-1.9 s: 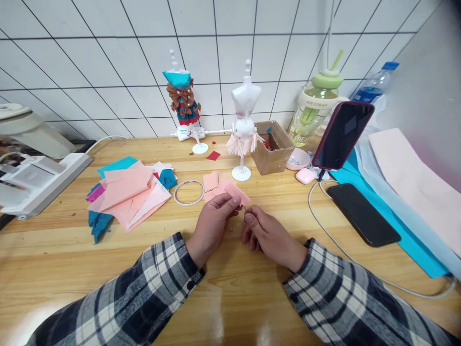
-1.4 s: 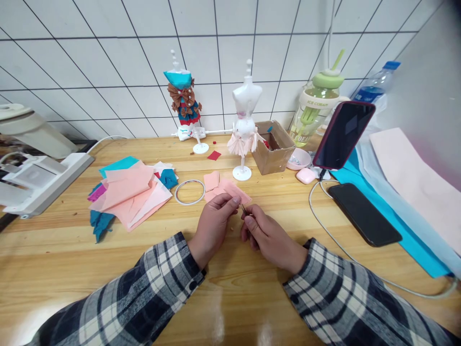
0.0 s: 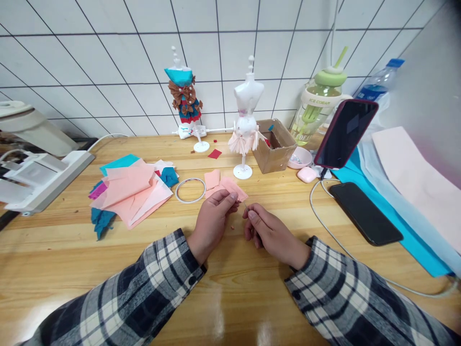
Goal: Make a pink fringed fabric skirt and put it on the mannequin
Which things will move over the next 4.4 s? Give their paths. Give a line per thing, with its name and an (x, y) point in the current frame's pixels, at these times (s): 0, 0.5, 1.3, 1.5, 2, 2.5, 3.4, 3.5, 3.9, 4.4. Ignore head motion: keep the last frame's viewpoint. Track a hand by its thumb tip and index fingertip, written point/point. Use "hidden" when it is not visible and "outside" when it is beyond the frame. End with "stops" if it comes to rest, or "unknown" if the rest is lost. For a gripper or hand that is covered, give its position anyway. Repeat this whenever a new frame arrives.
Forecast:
left hand: (239, 195)/(238, 198) (241, 198)/(240, 204) (243, 200)/(241, 207) (243, 200)/(241, 207) (243, 200)/(241, 206) (240, 197)/(240, 202) (244, 200)/(243, 206) (243, 200)/(243, 206) (244, 200)/(244, 206) (241, 198)/(239, 203)

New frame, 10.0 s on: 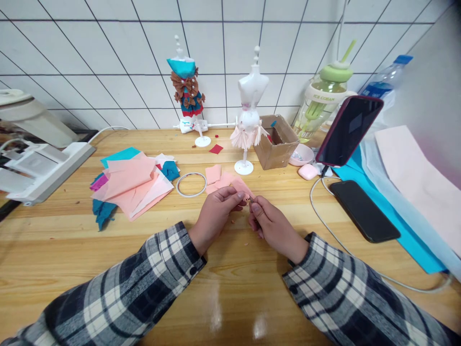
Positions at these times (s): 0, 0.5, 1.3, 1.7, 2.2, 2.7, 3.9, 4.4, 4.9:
black thread snips: (252, 204) (254, 198) (252, 202) (252, 202) (253, 202) (252, 202) (265, 191) (251, 209) (252, 207)
right hand: (251, 203)/(252, 214) (257, 199)/(254, 209) (255, 202)/(253, 213) (255, 201)/(254, 214) (254, 202)/(255, 214) (255, 203)/(255, 215) (262, 196)/(254, 198) (249, 211)/(248, 214) (250, 212)/(249, 216)

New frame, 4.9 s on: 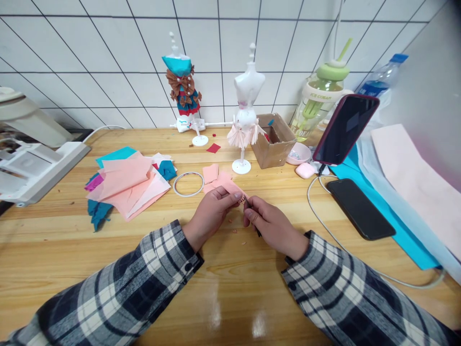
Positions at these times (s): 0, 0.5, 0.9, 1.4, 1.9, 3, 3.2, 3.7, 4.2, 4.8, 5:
pink fringed fabric strip: (233, 189) (229, 185) (234, 191) (237, 194) (237, 194) (233, 188) (234, 188) (234, 189) (229, 189) (179, 180) (179, 180)
black thread snips: (249, 207) (250, 203) (253, 203) (252, 205) (252, 205) (252, 200) (252, 201) (250, 201) (269, 192) (280, 193) (280, 193)
left hand: (244, 195)/(242, 197) (238, 190)/(237, 192) (244, 198)/(241, 199) (247, 201)/(243, 202) (247, 201)/(242, 202) (241, 193)/(240, 195) (242, 195)/(241, 196) (244, 196)/(242, 197) (237, 193)/(238, 196) (189, 180)/(190, 181) (192, 181)/(192, 182)
right hand: (247, 212)/(246, 215) (254, 201)/(251, 213) (254, 196)/(253, 215) (253, 198)/(255, 218) (252, 198)/(257, 218) (248, 204)/(250, 211) (247, 206)/(248, 212) (246, 204)/(246, 212) (265, 194)/(264, 192) (213, 230)/(207, 209) (210, 225)/(203, 212)

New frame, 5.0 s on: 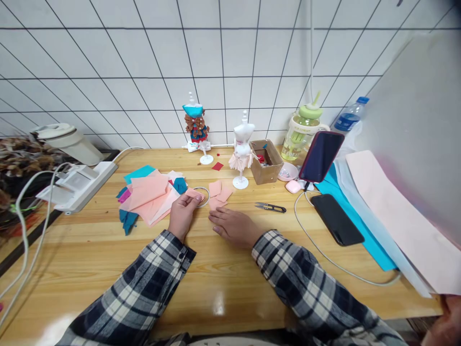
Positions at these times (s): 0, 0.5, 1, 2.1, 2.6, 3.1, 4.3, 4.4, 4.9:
pink fringed fabric strip: (193, 195) (224, 227) (211, 207) (219, 214) (217, 215) (215, 211) (211, 212) (211, 211) (222, 217)
folded pink fabric square: (217, 202) (234, 224) (223, 211) (221, 204) stops
left hand: (203, 197)/(202, 196) (226, 230)/(229, 230) (217, 212)/(219, 213) (221, 219)/(223, 219) (217, 216)/(220, 217) (217, 215)/(220, 215) (216, 214)/(218, 215) (215, 213)/(217, 214) (229, 222)/(223, 224)
right hand: (216, 231)/(210, 220) (256, 257)/(248, 235) (237, 240)/(234, 233) (267, 206)/(262, 208) (270, 153)/(265, 148) (262, 238)/(255, 232) (267, 153)/(270, 147) (269, 163)/(272, 153) (226, 225)/(228, 216)

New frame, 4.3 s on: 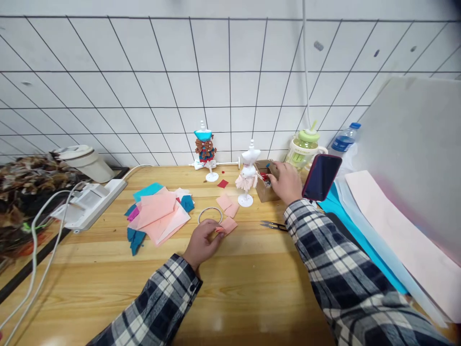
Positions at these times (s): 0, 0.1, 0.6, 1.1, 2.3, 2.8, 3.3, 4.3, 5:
pink fringed fabric strip: (219, 231) (219, 230) (230, 237) (236, 240) (239, 233) (245, 229) (246, 237) (238, 256) (238, 248)
left hand: (224, 233)/(225, 234) (223, 232)/(224, 233) (237, 242)/(231, 244) (238, 245)/(238, 250) (222, 237)/(228, 237) (222, 237)/(227, 238) (200, 233)/(217, 246) (245, 245)/(246, 248) (244, 246)/(246, 239)
right hand: (271, 174)/(274, 167) (274, 184)/(276, 174) (234, 245)/(236, 235) (242, 240)/(238, 229) (255, 229)/(256, 225) (269, 221)/(267, 219) (271, 221)/(265, 221) (274, 230)/(277, 222) (276, 232)/(278, 232)

